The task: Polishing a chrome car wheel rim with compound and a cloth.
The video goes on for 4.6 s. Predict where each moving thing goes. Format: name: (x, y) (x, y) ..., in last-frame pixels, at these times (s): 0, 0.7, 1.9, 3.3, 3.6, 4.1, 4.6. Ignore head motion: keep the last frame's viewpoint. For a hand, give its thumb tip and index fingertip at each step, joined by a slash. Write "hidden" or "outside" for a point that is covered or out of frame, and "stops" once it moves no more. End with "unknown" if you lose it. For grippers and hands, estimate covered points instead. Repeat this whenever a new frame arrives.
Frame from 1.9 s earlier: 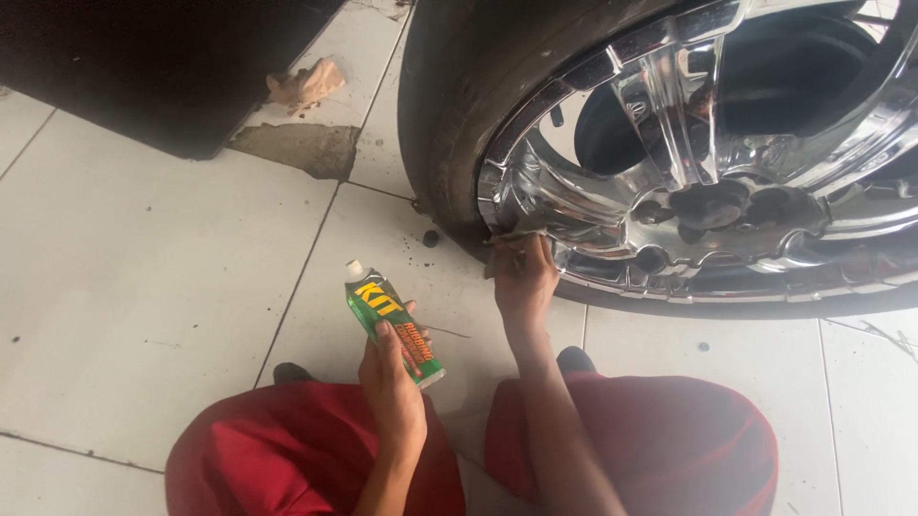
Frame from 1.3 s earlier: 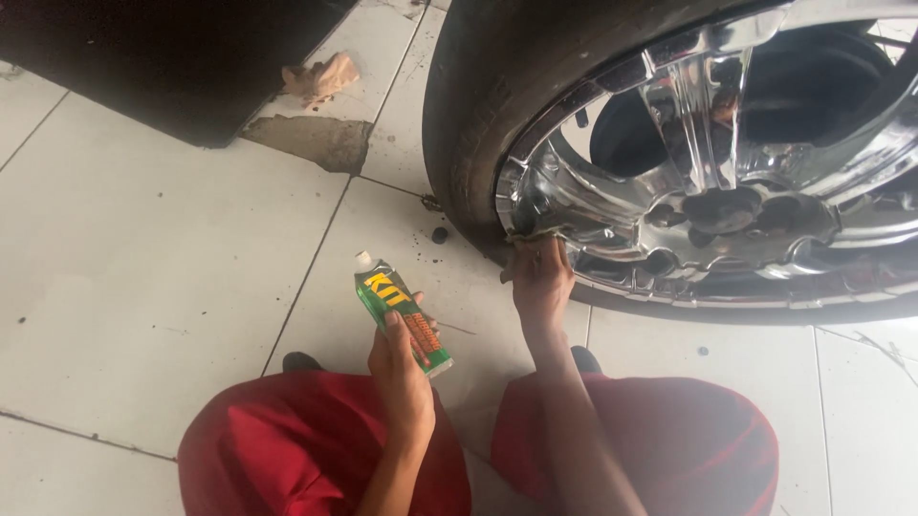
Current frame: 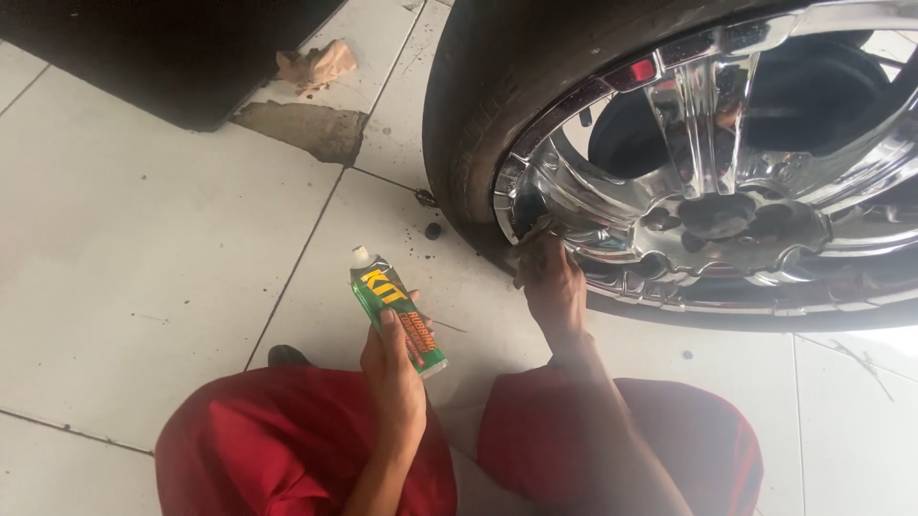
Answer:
dirty grey-beige polishing cloth: (531, 241) (510, 245) (504, 247) (497, 215) (498, 209) (502, 245) (515, 251)
right hand: (526, 252)/(530, 245) (511, 239)/(522, 233) (506, 247)/(509, 243) (510, 205)/(518, 207) (504, 201)/(511, 200) (509, 242)/(516, 239) (519, 253)/(524, 254)

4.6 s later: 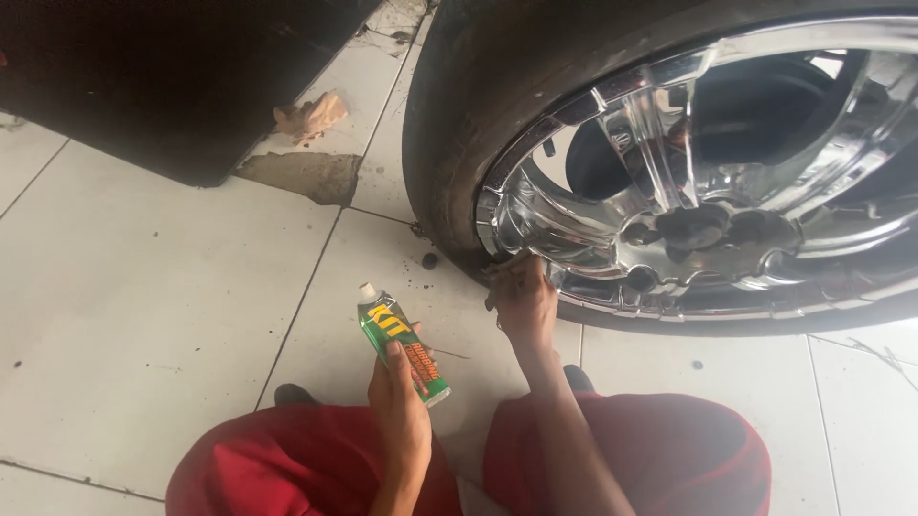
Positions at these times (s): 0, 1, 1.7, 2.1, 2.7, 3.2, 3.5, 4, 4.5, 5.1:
green KIT polish tube: (402, 344) (396, 346) (398, 343) (403, 342) (408, 346) (409, 350) (416, 356) (416, 347) (418, 345) (446, 351)
dirty grey-beige polishing cloth: (505, 269) (569, 267) (515, 221) (543, 233) (565, 245) (515, 225) (552, 267) (559, 259) (510, 244) (610, 222)
left hand: (389, 345)/(415, 327) (384, 345)/(412, 327) (388, 343)/(412, 327) (393, 341)/(416, 328) (397, 343)/(420, 329) (406, 357)/(422, 340) (412, 363)/(427, 342) (407, 350)/(426, 332) (413, 348)/(428, 338) (444, 352)/(459, 354)
right hand: (509, 271)/(514, 271) (588, 252)/(609, 254) (521, 215)/(528, 212) (555, 225)/(561, 219) (578, 240)/(585, 240) (524, 231)/(537, 220) (561, 259)/(567, 247) (546, 267)/(562, 248) (502, 263)/(498, 247) (601, 275)/(591, 225)

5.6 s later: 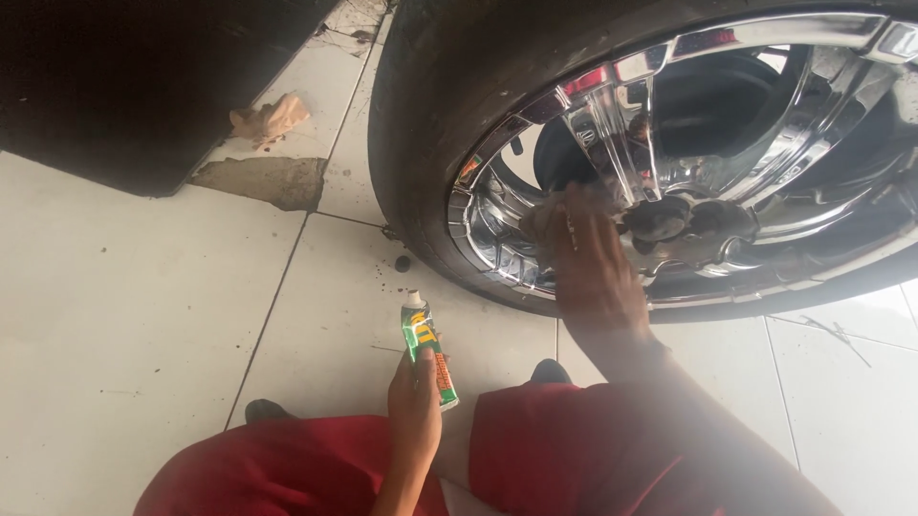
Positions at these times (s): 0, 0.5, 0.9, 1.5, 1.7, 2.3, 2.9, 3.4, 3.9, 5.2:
green KIT polish tube: (427, 348) (432, 342) (439, 339) (457, 350) (475, 376) hidden hidden hidden hidden hidden
dirty grey-beige polishing cloth: (555, 215) (498, 184) (483, 177) (486, 214) (532, 230) (531, 307) (529, 375) (542, 379) (542, 373) (523, 407)
left hand: (423, 351)/(439, 346) (429, 346)/(442, 345) (432, 340)/(446, 344) (455, 361)/(449, 365) (462, 385)/(458, 375) (563, 303)/(552, 259) (584, 262)/(566, 210) (590, 276)/(529, 223) (529, 219)/(504, 215) (661, 246)/(678, 178)
right hand: (574, 246)/(555, 208) (511, 216)/(507, 168) (495, 216)/(486, 165) (520, 218)/(511, 185) (541, 254)/(545, 198) (500, 388)/(496, 376) (509, 435)/(505, 428) (529, 435)/(521, 429) (516, 431)/(506, 410) (528, 434)/(523, 418)

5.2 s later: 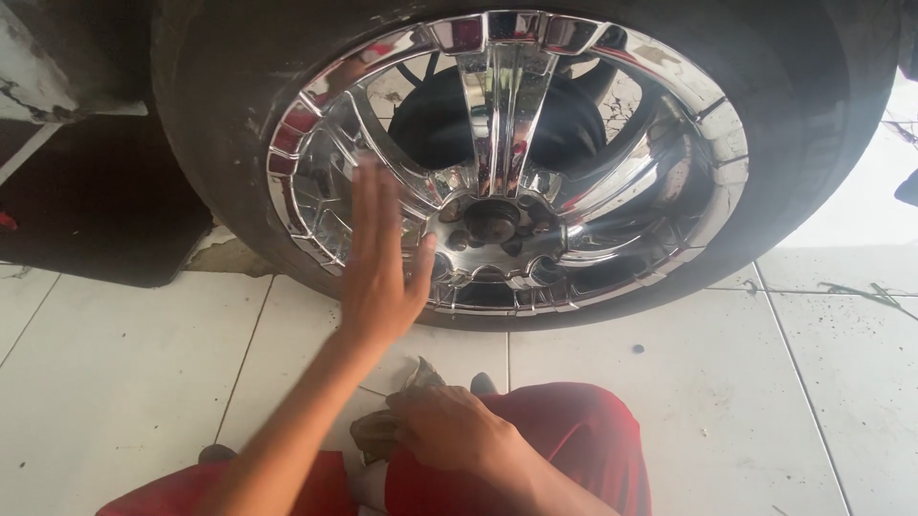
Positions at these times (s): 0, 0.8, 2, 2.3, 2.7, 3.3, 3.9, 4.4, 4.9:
dirty grey-beige polishing cloth: (397, 409) (412, 370) (410, 388) hidden hidden hidden hidden hidden (413, 378)
left hand: (439, 237)/(401, 178) (404, 192)/(333, 163) (569, 158)/(568, 83) (604, 174)/(631, 111) (592, 222)/(631, 181) (589, 249)/(616, 215) (526, 279)/(544, 254) (536, 286)/(543, 258) (458, 274)/(429, 250)
right hand: (399, 433)/(402, 419) (404, 436)/(395, 424) (391, 426)/(382, 420) (405, 432)/(407, 429) (415, 444)/(415, 441) (473, 483)/(469, 480) (466, 480)/(458, 476) (395, 422)/(385, 424) (386, 436)/(373, 437)

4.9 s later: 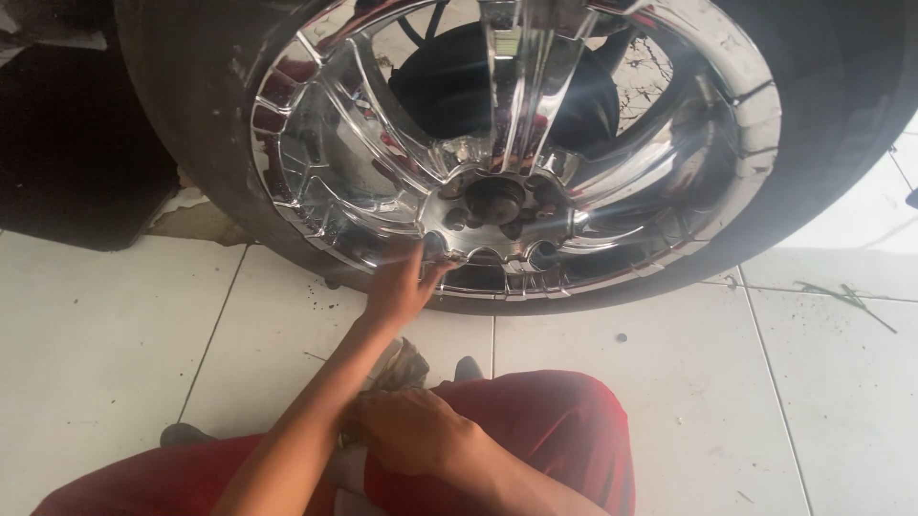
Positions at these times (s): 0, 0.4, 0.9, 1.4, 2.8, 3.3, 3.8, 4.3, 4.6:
green KIT polish tube: hidden hidden hidden hidden hidden (374, 415) (392, 377) (280, 340) (275, 337)
dirty grey-beige polishing cloth: (396, 374) (386, 380) (415, 370) (405, 375) (378, 395) (372, 370) (383, 307) (331, 351) (320, 360)
left hand: (448, 266)/(419, 239) (434, 265)/(427, 252) (449, 271)/(428, 250) (451, 281)/(429, 251) (360, 240)/(350, 204) (345, 383)/(332, 384) (396, 380)/(402, 362) (313, 318)/(325, 324) (313, 326)/(331, 329)
right hand: (364, 435)/(350, 434) (371, 428)/(354, 417) (390, 427)/(386, 428) (381, 431)/(376, 433) (402, 363)/(410, 345) (371, 378)/(380, 362) (361, 291)/(374, 296) (316, 327)/(328, 291) (313, 337)/(319, 296)

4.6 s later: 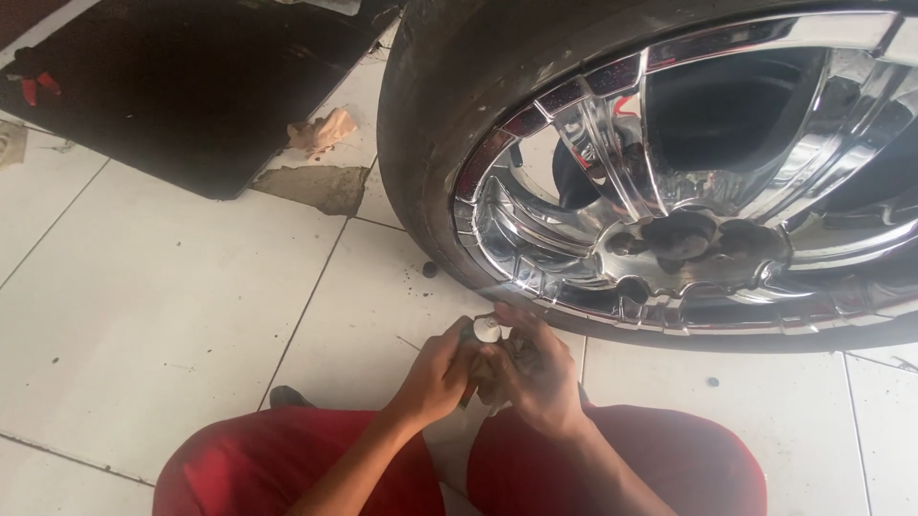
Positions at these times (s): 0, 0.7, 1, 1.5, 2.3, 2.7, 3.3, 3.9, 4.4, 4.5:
green KIT polish tube: (479, 351) (481, 355) (476, 351) (449, 337) (435, 334) (438, 339) (430, 332) (447, 318) (435, 318) (434, 315)
dirty grey-beige polishing cloth: (496, 377) (504, 375) (499, 389) (530, 294) (490, 282) (561, 296) (574, 216) (525, 203) (574, 218) (558, 210)
left hand: (476, 336)/(487, 341) (481, 343)/(496, 338) (478, 340)/(491, 341) (449, 320)/(467, 323) (441, 316)/(459, 327) (443, 318)/(460, 328) (443, 313)/(459, 324) (453, 305)/(473, 305) (438, 304)/(454, 311) (441, 301)/(456, 308)
right hand: (487, 350)/(500, 309) (493, 357)/(505, 320) (500, 360)/(508, 306) (510, 274)/(580, 212) (490, 242)/(536, 169) (548, 282)/(599, 223) (589, 260)/(573, 210) (523, 239)/(511, 204) (567, 274)/(557, 218) (545, 263)/(539, 208)

